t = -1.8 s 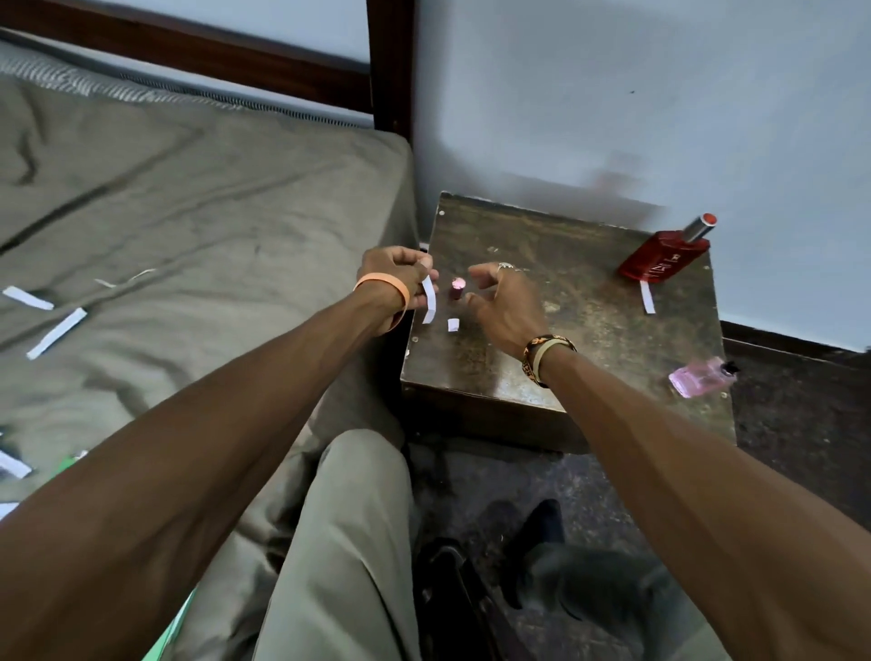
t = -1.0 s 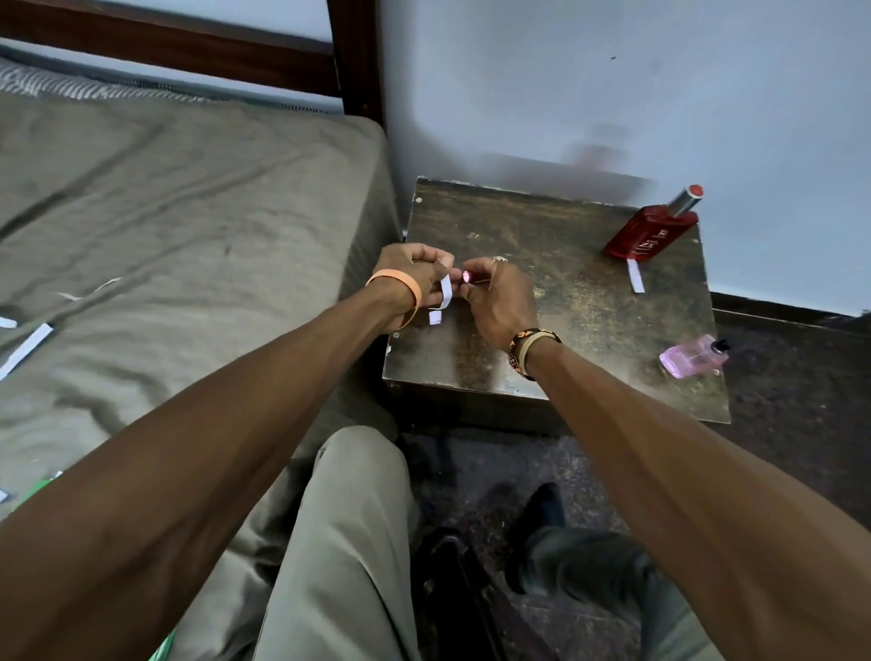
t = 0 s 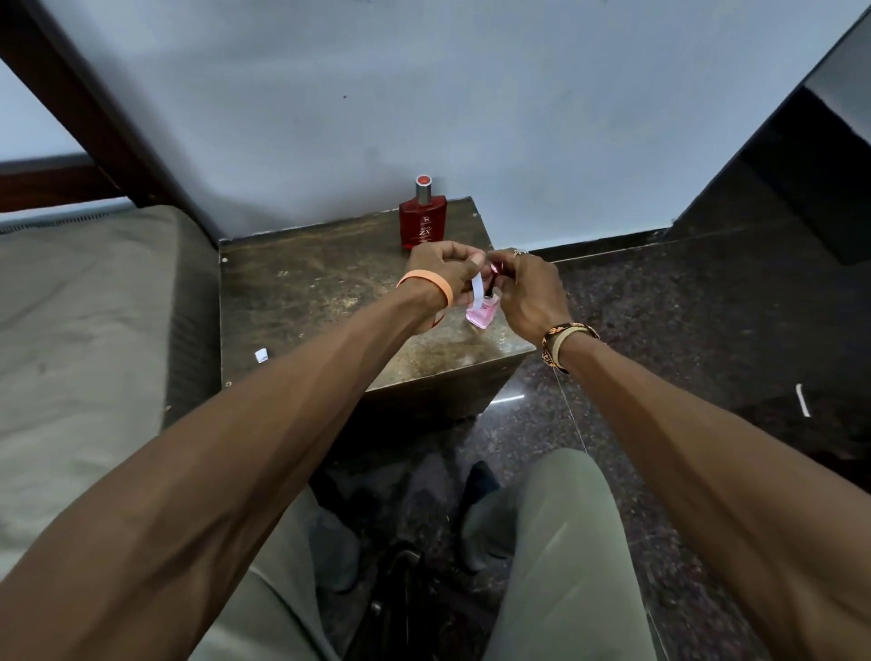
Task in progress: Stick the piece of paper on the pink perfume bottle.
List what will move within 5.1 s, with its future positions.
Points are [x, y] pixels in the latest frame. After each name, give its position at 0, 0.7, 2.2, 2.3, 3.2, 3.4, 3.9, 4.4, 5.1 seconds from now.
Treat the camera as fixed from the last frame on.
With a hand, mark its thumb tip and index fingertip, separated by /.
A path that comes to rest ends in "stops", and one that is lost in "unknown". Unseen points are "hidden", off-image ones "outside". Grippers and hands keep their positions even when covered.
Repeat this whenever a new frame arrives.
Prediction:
shiny pink bottle cap: [494, 270] [485, 289] stops
long white paper strip: [478, 289] [467, 310] [334, 321] [286, 266] [381, 340] [370, 373] [379, 369] [335, 444] [351, 389]
left hand: [481, 262]/[482, 262] [472, 282]/[473, 283] [263, 264]/[253, 234] [218, 247]/[206, 230] [287, 297]/[276, 290] [288, 300]/[278, 292] [297, 302]/[292, 293] [293, 308]/[284, 302] [298, 317]/[289, 315]
right hand: [509, 282]/[484, 265] [495, 297]/[478, 283] [354, 291]/[357, 318] [345, 267]/[339, 297] [375, 342]/[375, 358] [378, 347]/[385, 362] [325, 354]/[326, 372] [335, 408]/[351, 433] [330, 374]/[331, 404]

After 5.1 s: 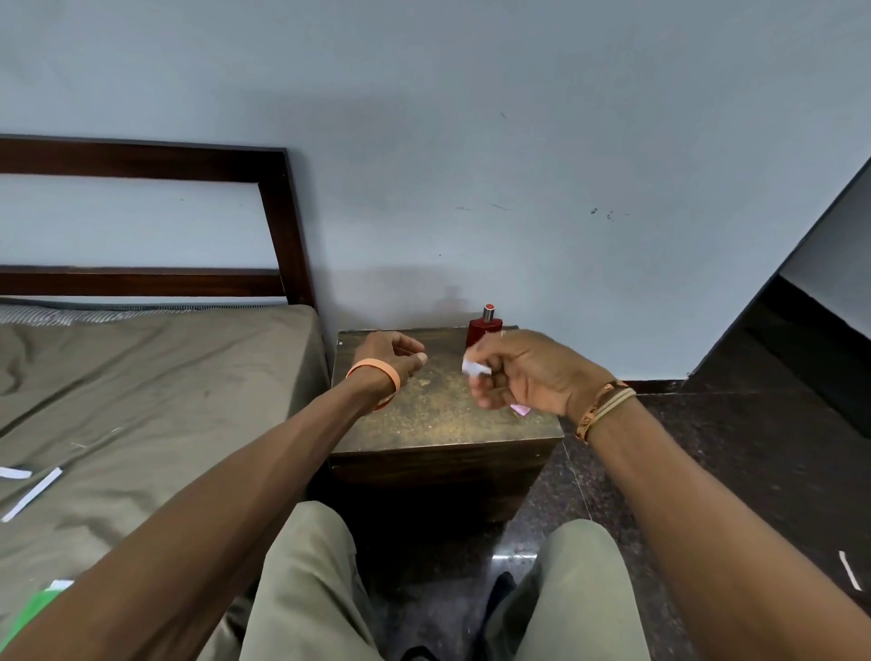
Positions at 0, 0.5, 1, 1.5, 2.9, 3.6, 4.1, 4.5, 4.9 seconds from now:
long white paper strip: [475, 368] [467, 407] [467, 368] [461, 343] [409, 390] [399, 374] stops
left hand: [423, 358]/[423, 353] [420, 358]/[419, 353] [419, 359]/[418, 354] [419, 361]/[418, 355] [391, 371]/[391, 367] [392, 363]/[394, 360] [397, 359]/[395, 358] stops
right hand: [465, 361]/[465, 373] [465, 382]/[469, 389] [464, 363]/[466, 374] [484, 320]/[473, 330] [415, 379]/[417, 387] [399, 354]/[400, 358] stops

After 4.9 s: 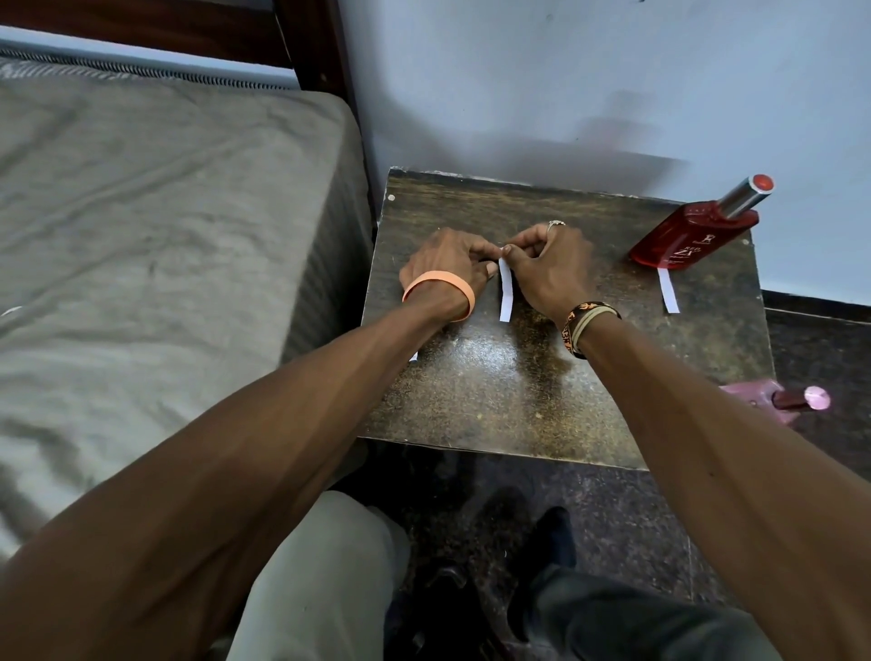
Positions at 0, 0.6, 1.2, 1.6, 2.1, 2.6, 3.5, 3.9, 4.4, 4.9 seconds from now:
pink perfume bottle: [757, 398] [757, 398] [757, 398] [746, 400] [728, 395] [726, 385] [717, 387] [713, 389] stops
left hand: [493, 257]/[498, 244] [490, 258]/[498, 246] [666, 346]/[659, 295] [836, 484]/[788, 377] [802, 433]/[808, 411] [792, 441]/[787, 396] [778, 427]/[778, 393] [778, 426]/[775, 390] [773, 418]/[767, 388] [770, 420]/[765, 385]
right hand: [508, 243]/[510, 246] [525, 241]/[518, 241] [773, 290]/[758, 254] [864, 443]/[860, 374] [823, 424]/[808, 401] [813, 409]/[810, 383] [781, 398]/[810, 384] [791, 393]/[815, 380] [798, 398]/[812, 380] [793, 389]/[818, 380]

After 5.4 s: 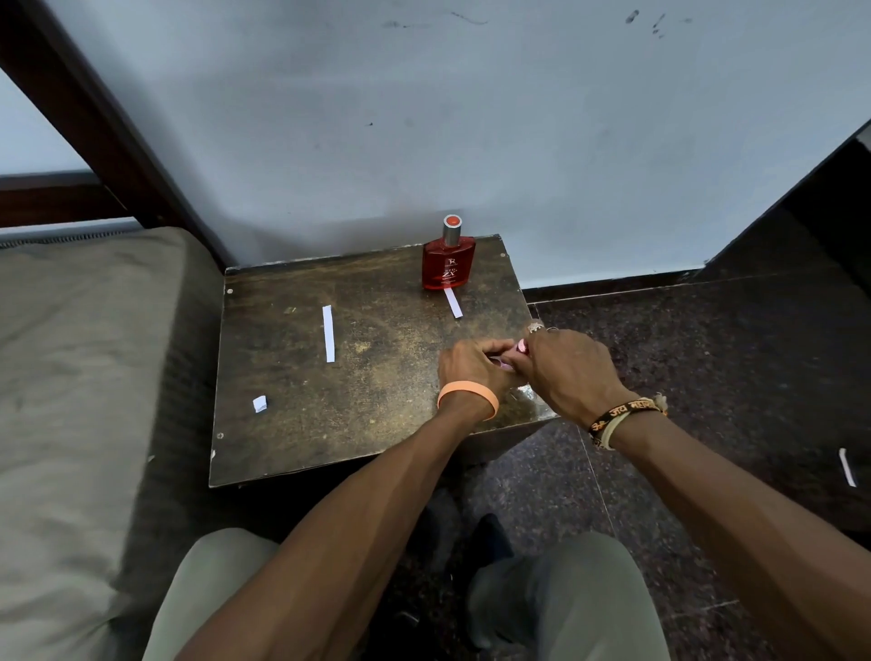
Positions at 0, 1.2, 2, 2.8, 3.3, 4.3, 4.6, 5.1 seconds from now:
pink perfume bottle: [505, 364] [504, 362] [505, 363] [508, 371] [397, 335] [319, 291] stops
shiny pink bottle cap: [521, 346] [523, 345] [523, 345] [523, 355] [405, 317] [310, 268] stops
left hand: [520, 372]/[513, 350] [527, 374]/[513, 349] [527, 372]/[512, 349] [517, 382]/[509, 352] [384, 366]/[391, 326] [299, 305]/[309, 280] [306, 309]/[310, 281] [262, 329]/[266, 318]
right hand: [503, 345]/[529, 345] [503, 347]/[529, 342] [500, 345]/[535, 344] [498, 369]/[512, 358] [395, 341]/[390, 317] [314, 296]/[312, 278] [320, 299]/[315, 279] [324, 309]/[324, 301]

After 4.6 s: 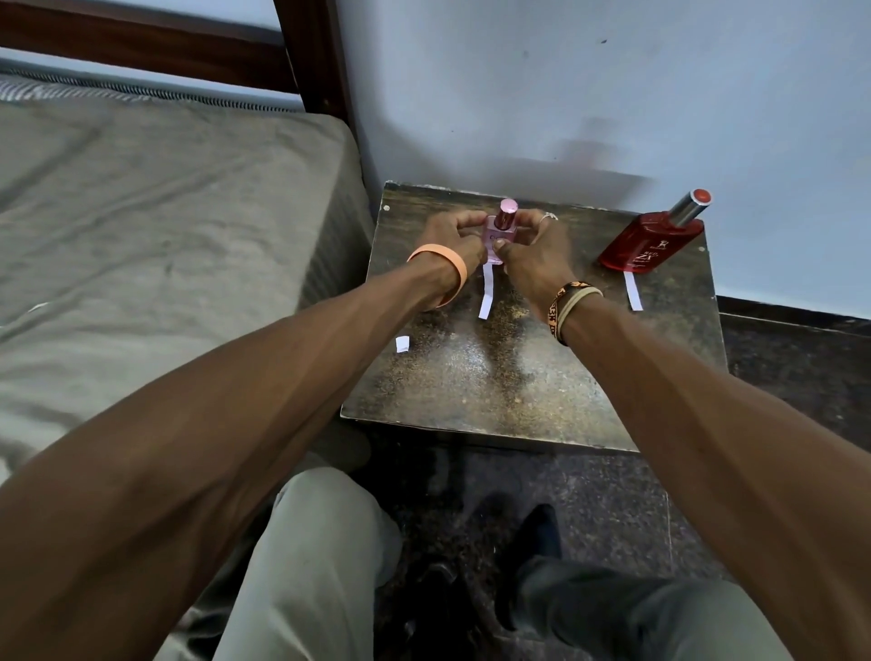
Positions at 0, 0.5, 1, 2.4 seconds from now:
left hand: [477, 254]/[486, 222] [423, 263]/[428, 252] [392, 350]/[401, 336] [698, 439]/[716, 412]
right hand: [496, 247]/[499, 222] [506, 262]/[507, 252] [402, 350]/[403, 346] [721, 424]/[717, 413]

